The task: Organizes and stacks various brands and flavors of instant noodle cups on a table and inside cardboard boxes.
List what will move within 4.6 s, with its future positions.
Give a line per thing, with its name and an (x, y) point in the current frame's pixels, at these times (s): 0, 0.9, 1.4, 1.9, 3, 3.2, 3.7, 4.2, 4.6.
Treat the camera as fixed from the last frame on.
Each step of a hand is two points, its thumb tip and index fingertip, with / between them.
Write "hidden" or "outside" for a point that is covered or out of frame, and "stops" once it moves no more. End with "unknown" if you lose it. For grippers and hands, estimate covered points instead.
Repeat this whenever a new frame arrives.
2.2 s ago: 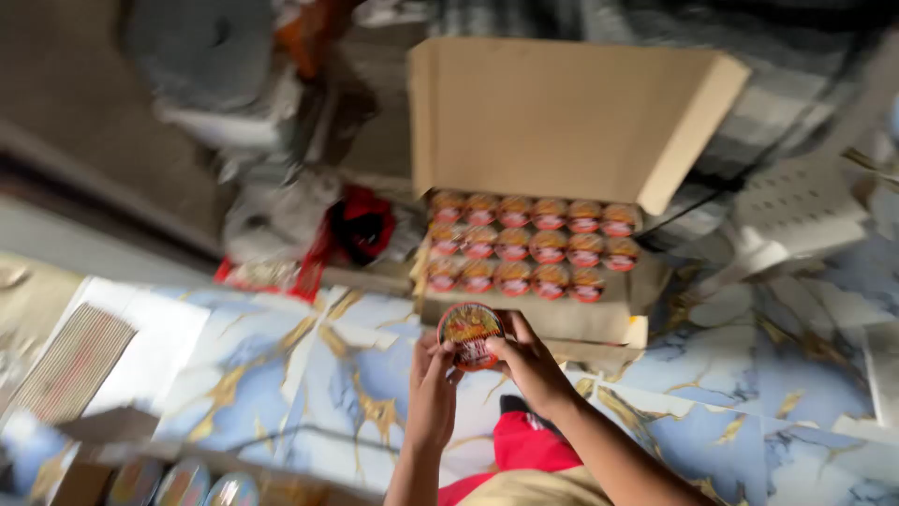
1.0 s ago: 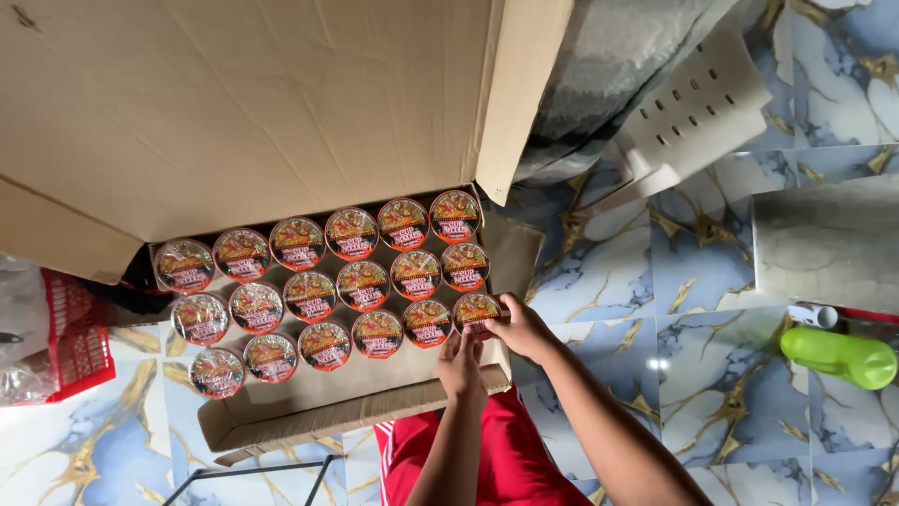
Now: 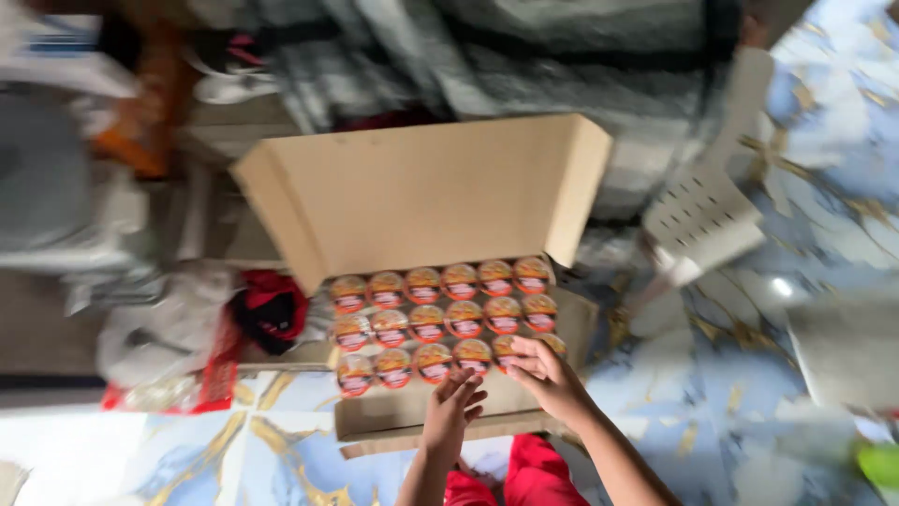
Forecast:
left hand: (473, 382)/(474, 373) (413, 450)/(390, 448) outside outside unknown
right hand: (512, 369)/(515, 345) (421, 398)/(387, 393) outside outside unknown

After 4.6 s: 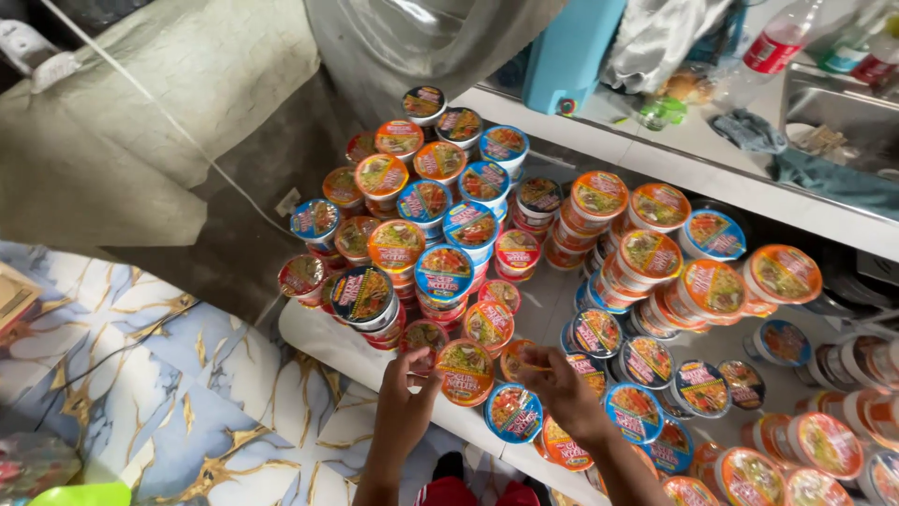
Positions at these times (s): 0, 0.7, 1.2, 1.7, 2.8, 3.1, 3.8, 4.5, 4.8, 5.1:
orange-lidded noodle cup: (464, 371) (537, 343) (530, 375) stops
short stack of orange noodle cups: (650, 254) (650, 254) (650, 254) (650, 254) (650, 254) (647, 264) (599, 300) (576, 322) (598, 341) (624, 388)
left hand: (439, 372)/(425, 350) (517, 338)/(510, 330) (497, 348)/(497, 329) (494, 344)/(497, 329) (605, 260)/(599, 260) (625, 254)/(629, 259) (580, 300)/(583, 270) (555, 330)/(539, 290) (565, 339)/(553, 297) (595, 369)/(596, 327)
right hand: (524, 374)/(525, 357) (556, 346)/(560, 331) (537, 349)/(541, 338) (521, 363)/(540, 339) (645, 342)/(662, 320) (662, 305)/(662, 290) (617, 318)/(632, 302) (591, 325)/(588, 309) (610, 342)/(611, 323) (635, 387)/(650, 372)

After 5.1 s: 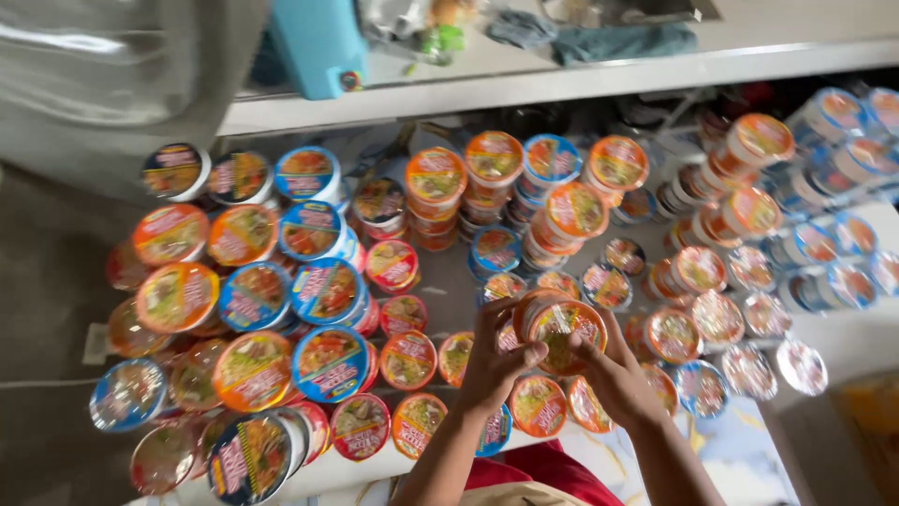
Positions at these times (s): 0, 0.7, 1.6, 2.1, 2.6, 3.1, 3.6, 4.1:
short stack of orange noodle cups: (565, 335) (829, 423) (768, 386) (763, 352) outside outside (800, 292) (865, 196)
left hand: (542, 349)/(518, 302) (813, 435)/(766, 374) (758, 394)/(717, 344) (711, 334)/(703, 315) (894, 369)/(871, 338) outside/(860, 311) (779, 303)/(752, 288) (818, 205)/(785, 201)
right hand: (578, 336)/(576, 307) (844, 435)/(815, 396) (780, 391)/(762, 353) (776, 361)/(758, 333) outside/(896, 377) outside/(890, 321) (814, 293)/(779, 285) (885, 198)/(837, 204)

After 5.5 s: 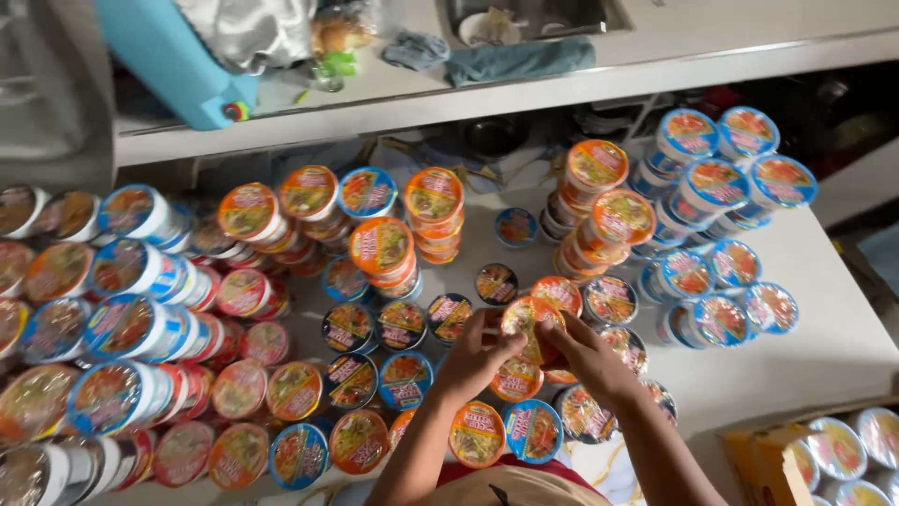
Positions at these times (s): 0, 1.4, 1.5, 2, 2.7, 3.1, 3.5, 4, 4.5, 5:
short stack of orange noodle cups: (532, 329) (394, 342) (384, 345) (345, 348) (411, 201) (414, 207) (595, 274) (597, 257) stops
orange-lidded noodle cup: (381, 245) (381, 245) (381, 245) (381, 245) (403, 240) (417, 237) (579, 301) (581, 282) (583, 268) (583, 268)
short stack of orange noodle cups: (434, 195) (434, 195) (434, 195) (434, 195) (434, 195) (434, 195) (434, 195) (434, 195) (434, 195) (448, 182)
left hand: (518, 338)/(510, 317) (373, 359)/(372, 344) (363, 365)/(357, 349) (334, 365)/(324, 351) (384, 212)/(389, 220) (387, 221)/(397, 208) (574, 272)/(574, 257) (572, 256)/(566, 257) (515, 281)/(506, 263) (439, 203)/(444, 209)
right hand: (550, 322)/(540, 327) (419, 325)/(410, 321) (413, 326)/(405, 319) (367, 330)/(358, 320) (428, 199)/(422, 205) (431, 217)/(427, 200) (599, 283)/(589, 283) (601, 260)/(586, 266) (582, 295)/(614, 257) (477, 174)/(481, 175)

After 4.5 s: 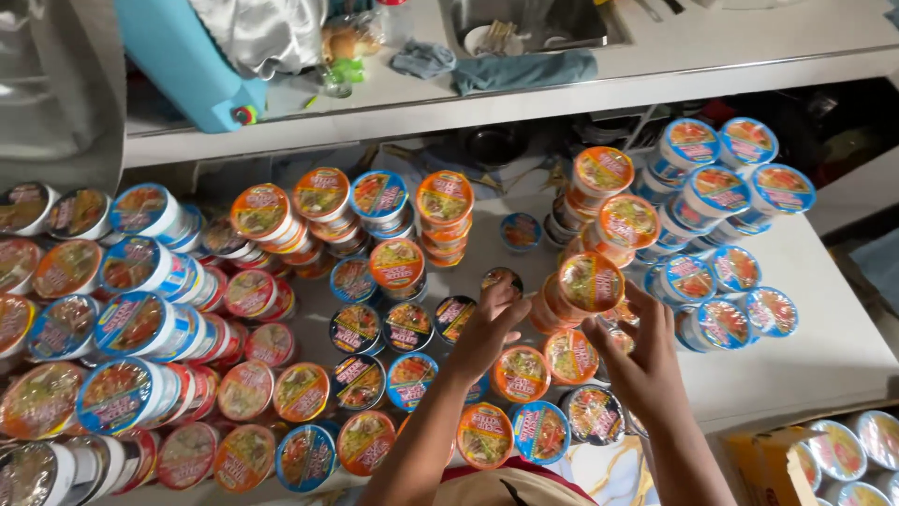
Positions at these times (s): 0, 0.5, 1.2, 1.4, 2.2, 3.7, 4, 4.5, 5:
short stack of orange noodle cups: (444, 197) (451, 197) (458, 202) (485, 183) (527, 208) (515, 241) (529, 233) (520, 225) (513, 229)
left hand: (518, 303)/(508, 281) (440, 219)/(445, 224) (456, 198)/(458, 209) (475, 183)/(464, 186) (525, 183)/(519, 194) (516, 213)/(507, 193) (513, 209)/(513, 197) (505, 210)/(503, 194) (389, 352)/(388, 333)
right hand: (589, 322)/(623, 282) (480, 189)/(483, 189) (472, 199)/(471, 203) (496, 183)/(503, 185) (534, 202)/(522, 206) (527, 218)/(511, 221) (539, 211)/(526, 214) (524, 201)/(511, 211) (409, 346)/(409, 312)

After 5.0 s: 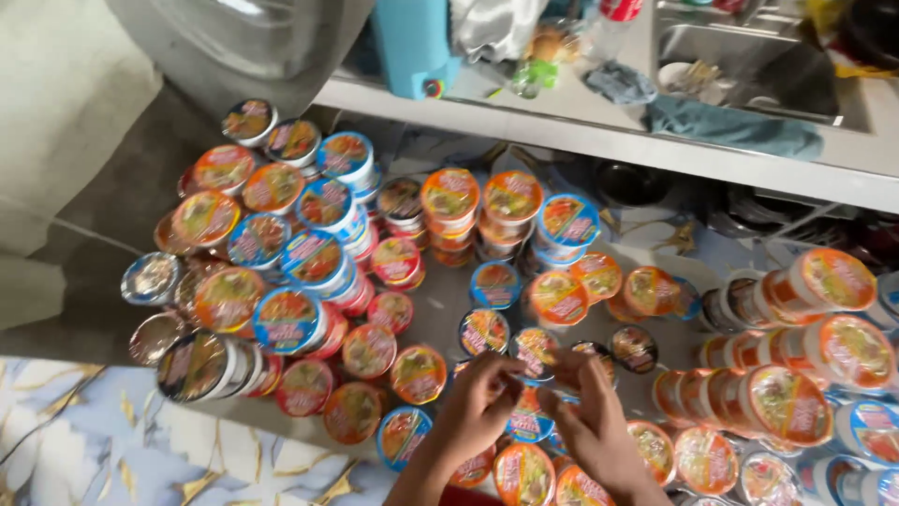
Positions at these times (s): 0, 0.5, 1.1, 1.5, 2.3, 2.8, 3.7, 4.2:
orange-lidded noodle cup: (558, 298) (558, 298) (558, 298) (558, 298) (559, 302) (586, 321) (605, 349) (592, 365)
left hand: (518, 390)/(523, 370) (459, 409)/(455, 393) (485, 322)/(450, 272) (491, 313)/(478, 282) (542, 304)/(531, 301) (540, 318)/(542, 315) (546, 359)/(531, 359) (556, 362)/(547, 355)
right hand: (546, 393)/(554, 357) (515, 420)/(519, 385) (551, 362)/(576, 335) (583, 312)/(593, 304) (575, 297)/(566, 294) (614, 313)/(596, 307) (647, 342)/(607, 333) (627, 342)/(586, 336)

